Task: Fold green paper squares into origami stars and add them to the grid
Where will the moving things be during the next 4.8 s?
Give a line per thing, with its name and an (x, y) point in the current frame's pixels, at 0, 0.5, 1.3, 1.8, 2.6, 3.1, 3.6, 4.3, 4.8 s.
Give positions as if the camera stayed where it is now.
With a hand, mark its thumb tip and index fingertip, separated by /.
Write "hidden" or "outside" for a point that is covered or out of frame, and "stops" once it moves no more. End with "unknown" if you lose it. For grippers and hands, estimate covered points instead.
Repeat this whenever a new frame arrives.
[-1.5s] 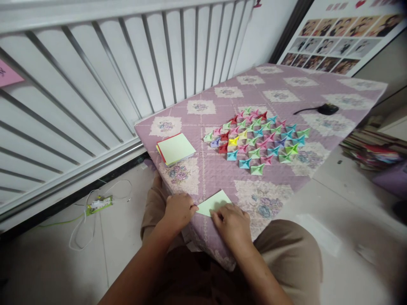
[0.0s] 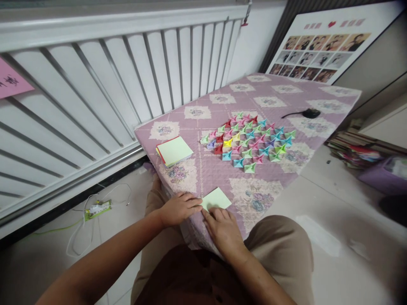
light green folded paper: (216, 200) (213, 202) (217, 202) (215, 203) (221, 210) (219, 223) (210, 221) (209, 218) (210, 207)
left hand: (194, 214)/(204, 210) (184, 213)/(194, 208) (208, 214)/(209, 212) (208, 216)/(209, 213) (209, 211)/(211, 215) (206, 211)/(214, 209) unknown
right hand: (207, 220)/(202, 209) (218, 221)/(212, 214) (222, 218)/(217, 211) (229, 202)/(227, 192) (245, 206)/(239, 199) (228, 219)/(228, 218) (231, 223)/(222, 214) (219, 221)/(214, 216) (218, 218)/(216, 216)

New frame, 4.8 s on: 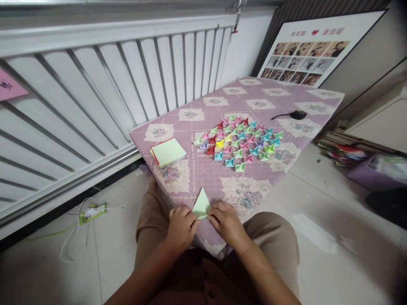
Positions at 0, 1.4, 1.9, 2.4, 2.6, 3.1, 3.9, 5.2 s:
left hand: (198, 219)/(196, 222) (193, 213)/(187, 218) (193, 213)/(187, 218) (198, 216)/(202, 212) (198, 218)/(204, 212) (200, 219)/(205, 214) (184, 226)/(193, 219) (180, 220)/(181, 212)
right hand: (209, 215)/(207, 214) (206, 207)/(211, 213) (207, 207)/(211, 212) (207, 207)/(211, 212) (206, 207)/(211, 211) (212, 216)/(207, 210) (209, 225)/(205, 214) (209, 213)/(212, 214)

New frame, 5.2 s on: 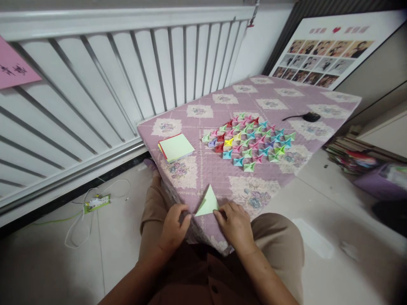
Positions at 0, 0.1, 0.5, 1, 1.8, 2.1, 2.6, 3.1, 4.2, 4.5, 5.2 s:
light green folded paper: (208, 203) (208, 201) (209, 201) (209, 200) (215, 210) (215, 210) (210, 216) (207, 221) (211, 222) (218, 229) (210, 228)
left hand: (187, 215)/(189, 208) (195, 214)/(194, 203) (198, 210)/(199, 200) (198, 211)/(200, 206) (210, 214)/(211, 210) (212, 216)/(214, 215) (207, 218)/(211, 215) (207, 224)/(212, 221) (205, 227)/(212, 229) (211, 227)/(213, 229) (208, 215)/(208, 212)
right hand: (217, 210)/(220, 212) (216, 208)/(220, 210) (216, 207)/(219, 201) (216, 206)/(217, 196) (212, 215)/(208, 212) (211, 218)/(209, 220) (240, 211)/(237, 207) (225, 227)/(223, 227) (224, 233)/(217, 228) (223, 227)/(218, 222) (222, 236)/(208, 229)

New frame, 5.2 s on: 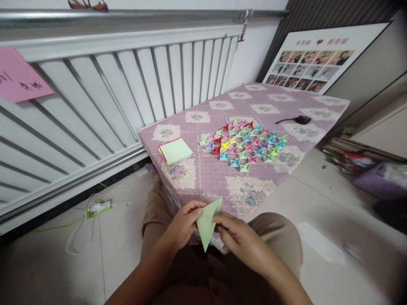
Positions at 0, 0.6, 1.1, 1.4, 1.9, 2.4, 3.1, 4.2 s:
light green folded paper: (207, 222) (215, 237) (220, 243) (221, 243) (218, 240) (224, 241) (220, 232) (218, 232)
left hand: (205, 210)/(205, 208) (210, 225)/(222, 207) (214, 229)/(229, 224) (210, 233)/(222, 228) (218, 234)/(224, 223) (216, 235)/(219, 230) (213, 239)/(214, 235) (215, 243)/(217, 238)
right hand: (218, 228)/(205, 222) (218, 235)/(216, 239) (222, 238)/(224, 243) (223, 238)/(226, 247) (221, 233)/(221, 244) (226, 233)/(224, 240) (228, 230)/(222, 233) (224, 230)/(219, 232)

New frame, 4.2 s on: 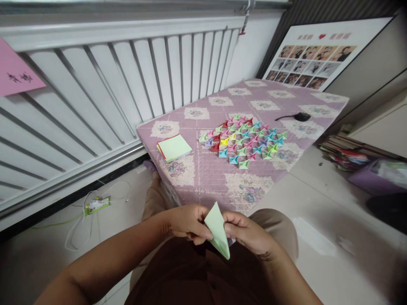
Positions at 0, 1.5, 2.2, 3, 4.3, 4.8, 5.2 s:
light green folded paper: (217, 229) (218, 208) (218, 209) (219, 216) (214, 216) (216, 221) (219, 227)
left hand: (214, 240)/(216, 235) (220, 226)/(219, 219) (218, 223)/(218, 218) (213, 225)/(206, 228) (209, 222)/(207, 225) (211, 224)/(207, 229) (213, 232)/(214, 233)
right hand: (223, 226)/(218, 229) (226, 218)/(224, 223) (225, 220)/(223, 219) (228, 213)/(229, 214) (217, 209)/(220, 220) (217, 207)/(219, 217) (215, 207)/(222, 212)

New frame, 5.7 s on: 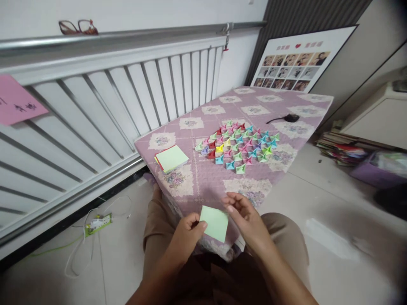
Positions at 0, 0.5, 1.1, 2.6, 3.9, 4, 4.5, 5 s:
light green folded paper: (214, 224) (210, 212) (204, 210) (205, 220) (208, 225) (208, 225) (209, 219) (213, 201)
left hand: (206, 222)/(205, 229) (206, 217)/(206, 214) (200, 210)/(201, 208) (204, 217)/(203, 213) (205, 218)/(206, 220) (205, 219)/(206, 221) (204, 207)/(203, 215) (211, 195)/(207, 188)
right hand: (221, 206)/(223, 199) (214, 216)/(214, 222) (215, 218)/(215, 216) (215, 219)/(218, 223) (217, 216)/(221, 215) (217, 215)/(218, 212) (216, 213)/(220, 219) (222, 200)/(222, 205)

